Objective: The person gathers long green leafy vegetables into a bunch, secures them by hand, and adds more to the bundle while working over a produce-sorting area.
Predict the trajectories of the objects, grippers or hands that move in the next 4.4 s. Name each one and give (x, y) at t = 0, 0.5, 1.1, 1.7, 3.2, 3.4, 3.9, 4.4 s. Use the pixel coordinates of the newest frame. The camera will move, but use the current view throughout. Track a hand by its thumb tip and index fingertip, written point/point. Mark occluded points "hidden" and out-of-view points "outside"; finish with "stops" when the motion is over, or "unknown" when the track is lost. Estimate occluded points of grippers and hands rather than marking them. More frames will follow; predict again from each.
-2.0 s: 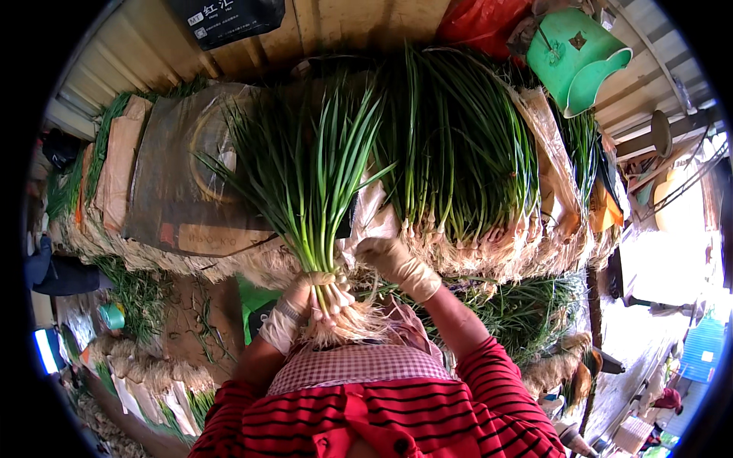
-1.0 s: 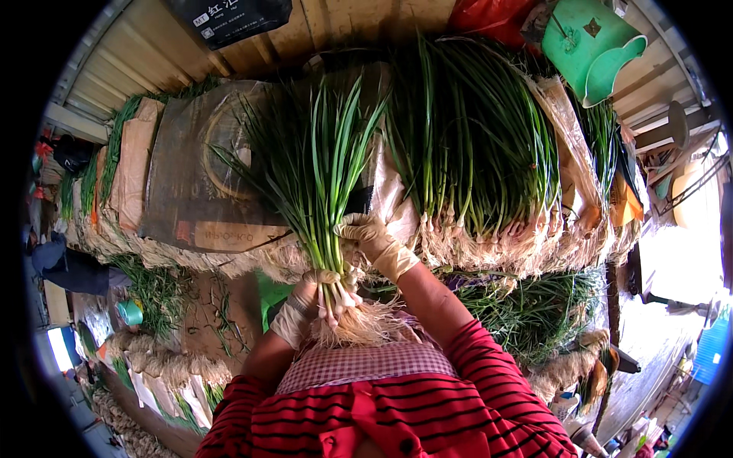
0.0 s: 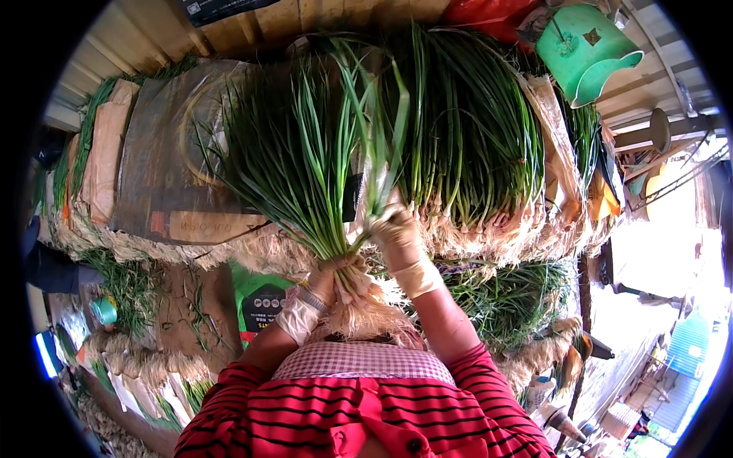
large bunch of green onions: (321, 206) (291, 193) (338, 182) (324, 195) (323, 196) (314, 198) (321, 196) (314, 196)
left hand: (350, 255)/(355, 257) (339, 272)/(337, 253) (377, 256)/(378, 249) (353, 265)/(368, 257) (347, 259)/(360, 249) (340, 257)/(350, 244) (344, 258)/(353, 252) (332, 257)/(345, 249)
right hand: (370, 217)/(382, 215) (494, 277)/(498, 273) (450, 211)/(446, 202) (439, 232)/(442, 223) (392, 232)/(400, 216) (393, 240)/(392, 232) (402, 233)/(403, 216) (371, 230)/(374, 227)

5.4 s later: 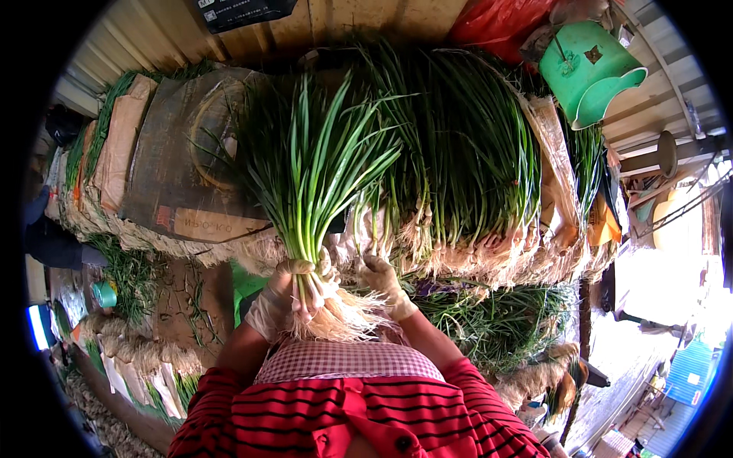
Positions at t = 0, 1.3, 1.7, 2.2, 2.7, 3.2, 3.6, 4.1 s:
large bunch of green onions: (301, 206) (303, 205) (316, 202) (319, 206) (321, 210) (327, 208) (247, 189) (292, 202)
small sprig of green onions: (373, 195) (389, 192) (446, 164) hidden hidden hidden hidden hidden
left hand: (312, 266)/(328, 258) (302, 267)/(328, 251) (325, 263)/(344, 255) (332, 268)/(346, 262) (338, 270)/(350, 274) (352, 268)/(354, 263) (265, 277)/(275, 247) (311, 255)/(323, 247)
right hand: (359, 266)/(359, 256) (374, 275)/(374, 268) (461, 272)/(452, 264) (433, 270)/(432, 269) (358, 242)/(351, 235) (347, 249)/(346, 238) (427, 270)/(440, 249) (440, 225)/(440, 212)

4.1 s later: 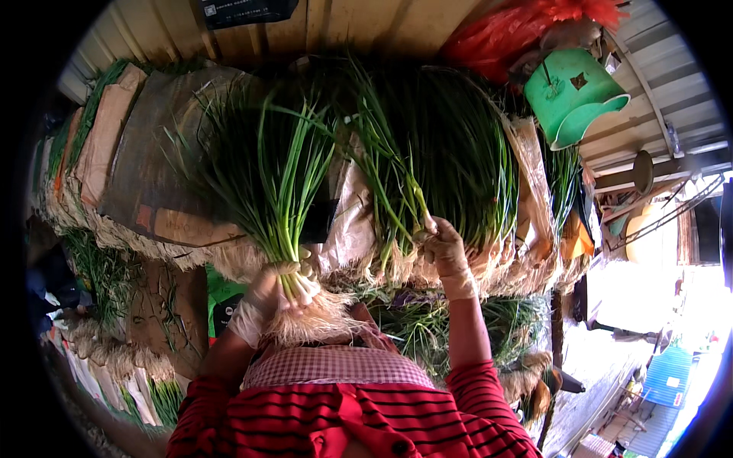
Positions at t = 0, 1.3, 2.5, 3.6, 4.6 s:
left hand: (293, 265)/(304, 257) (295, 274)/(304, 268) (283, 272)/(296, 275) (296, 276)/(316, 286) (280, 285)/(299, 280)
right hand: (417, 237)/(417, 224) (401, 309)/(400, 306) (441, 309)/(444, 301) (324, 268)/(309, 257) (422, 275)/(418, 280)

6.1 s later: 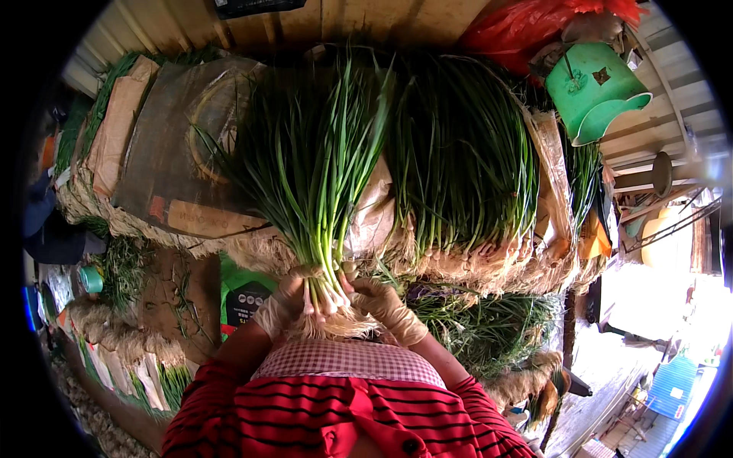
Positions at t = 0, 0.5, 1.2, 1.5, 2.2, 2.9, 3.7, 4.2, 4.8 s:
large bunch of green onions: (313, 212) (305, 210) (301, 204) (309, 208) (305, 204) (302, 199) (296, 198) (308, 193) (296, 188)
left hand: (318, 268)/(342, 265) (299, 267)/(331, 268) (297, 264)/(327, 256) (319, 267)/(342, 266) (297, 265)/(318, 258) (306, 252)/(327, 245) (300, 252)/(320, 242) (309, 247)/(334, 238) (303, 251)/(328, 244)
right hand: (349, 298)/(348, 287) (366, 229)/(365, 225) (400, 238)/(397, 226) (370, 272)/(367, 266) (344, 207)/(351, 202) (386, 216)/(383, 208) (413, 204)/(410, 202) (394, 207)/(403, 202) (381, 201)/(388, 198)

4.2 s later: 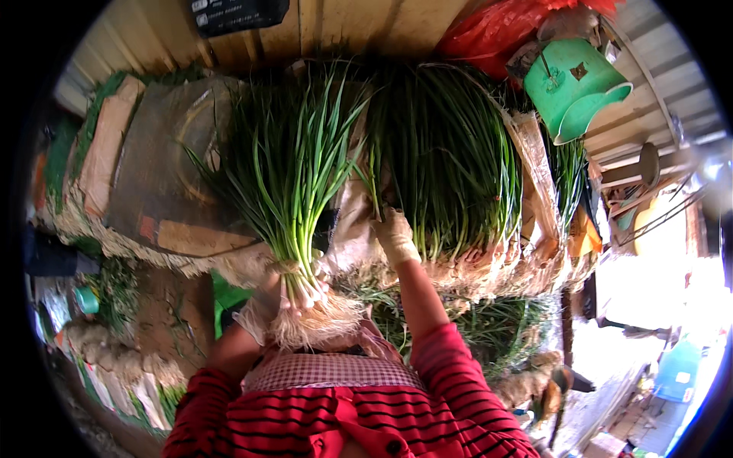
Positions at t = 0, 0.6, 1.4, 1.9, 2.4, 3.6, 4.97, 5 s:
left hand: (294, 264)/(317, 253) (287, 269)/(312, 260) (288, 271)/(312, 271) (278, 283)/(298, 285) (291, 284)/(308, 283) (284, 275)/(309, 265) (302, 271)/(325, 265) (304, 270)/(324, 265)
right hand: (377, 219)/(385, 213) (363, 214)/(370, 210) (358, 268)/(361, 272) (438, 148)/(430, 150) (431, 298)/(431, 301) (389, 245)/(384, 236) (330, 249)/(330, 240) (328, 249)/(327, 240)

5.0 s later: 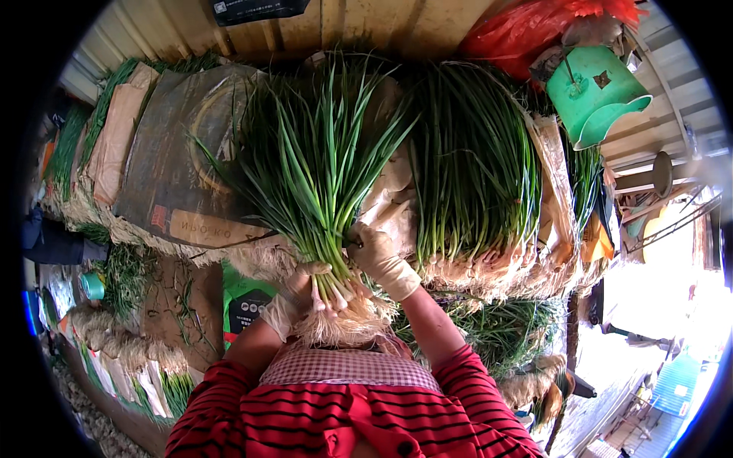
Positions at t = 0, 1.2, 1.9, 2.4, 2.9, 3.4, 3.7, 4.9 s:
large bunch of green onions: (317, 212) (311, 221) (343, 205) (264, 69) (220, 169) (212, 140) (232, 169) (252, 157)
dark grey woven sack sheet: (221, 160) (221, 160) (221, 160) (206, 154) (257, 185) (262, 154) (252, 160) (252, 151)
left hand: (326, 263)/(345, 259) (314, 278)/(338, 261) (364, 256)/(389, 241) (259, 92)/(318, 87) (233, 216)/(239, 215) (220, 176)/(234, 176) (247, 217)/(260, 209) (279, 206)/(276, 211)
right hand: (351, 243)/(350, 234) (442, 216)/(445, 222) (382, 303)/(406, 240) (397, 277)/(395, 283) (374, 201)/(377, 192) (404, 129)/(407, 123) (405, 136)/(409, 133) outside

